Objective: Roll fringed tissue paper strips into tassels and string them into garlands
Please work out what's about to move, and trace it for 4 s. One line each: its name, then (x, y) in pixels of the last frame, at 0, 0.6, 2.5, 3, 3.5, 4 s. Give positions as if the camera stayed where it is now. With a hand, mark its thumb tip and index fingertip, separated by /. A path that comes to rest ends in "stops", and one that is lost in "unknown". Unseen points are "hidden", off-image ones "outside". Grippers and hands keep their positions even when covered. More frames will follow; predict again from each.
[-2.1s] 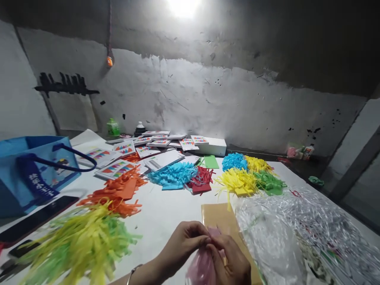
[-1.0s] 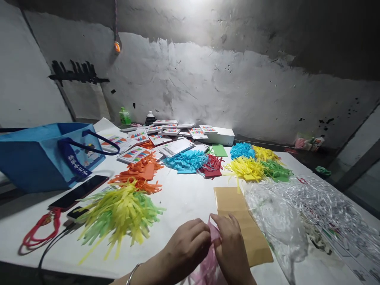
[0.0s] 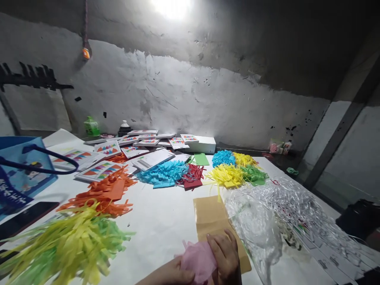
pink fringed tissue strip: (199, 260) (212, 248) (177, 275) (181, 278) (175, 276) (174, 270)
left hand: (214, 265)/(217, 264) (203, 266)/(212, 277) outside/(176, 273) outside/(182, 278) outside (163, 264)/(162, 273)
right hand: (217, 258)/(208, 238) (236, 239)/(226, 226) (235, 241)/(237, 228) (196, 276)/(203, 250) outside (186, 252)/(185, 251)

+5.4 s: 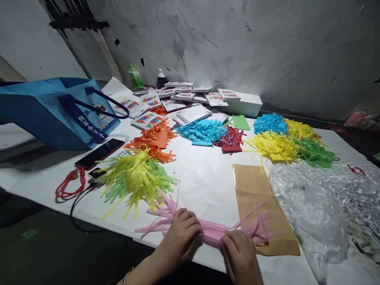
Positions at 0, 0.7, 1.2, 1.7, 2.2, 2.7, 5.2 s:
pink fringed tissue strip: (211, 232) (212, 231) (214, 240) (214, 239) (213, 242) (217, 241) outside
left hand: (200, 231)/(203, 238) (207, 227)/(207, 230) (204, 233)/(205, 239) (208, 234)/(207, 240) (207, 236)/(205, 240) (209, 236)/(209, 240) (342, 262)/(310, 246)
right hand: (223, 242)/(218, 241) (219, 235)/(216, 235) (231, 246)/(225, 245) (222, 244)/(216, 241) (226, 246)/(219, 249) (229, 244)/(221, 243) (335, 274)/(318, 262)

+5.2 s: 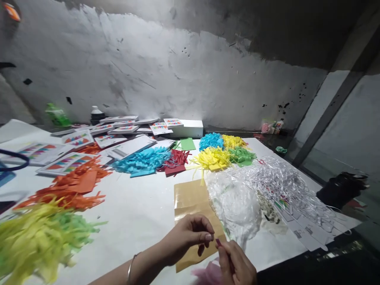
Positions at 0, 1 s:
pink fringed tissue strip: (213, 268) outside
left hand: (214, 237)/(210, 237) (137, 277)/outside
right hand: (222, 251)/(215, 247) (147, 283)/outside

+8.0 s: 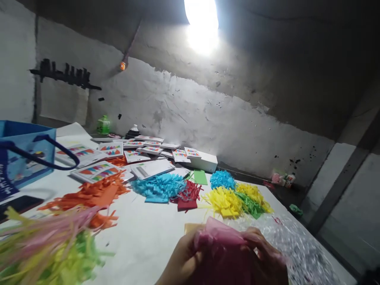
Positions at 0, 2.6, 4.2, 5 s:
stack of pink fringed tissue: (223, 249) hidden outside (200, 216)
left hand: (207, 243)/(212, 241) outside outside unknown

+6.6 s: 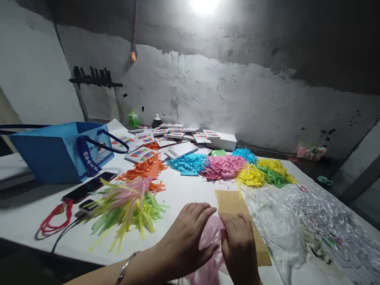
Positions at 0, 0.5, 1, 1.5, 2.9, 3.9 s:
pink fringed tissue strip: (211, 241) (204, 236) (211, 241) (242, 224) (198, 245) (197, 254)
left hand: (209, 233)/(217, 213) (202, 218)/(207, 205) (205, 212)/(215, 235) (208, 233)/(206, 235) (192, 237)/(191, 239) (190, 249)/(191, 251)
right hand: (229, 228)/(219, 217) (232, 231)/(223, 225) (237, 242)/(223, 227) (269, 228)/(259, 215) (205, 255)/(198, 248) (203, 254)/(201, 255)

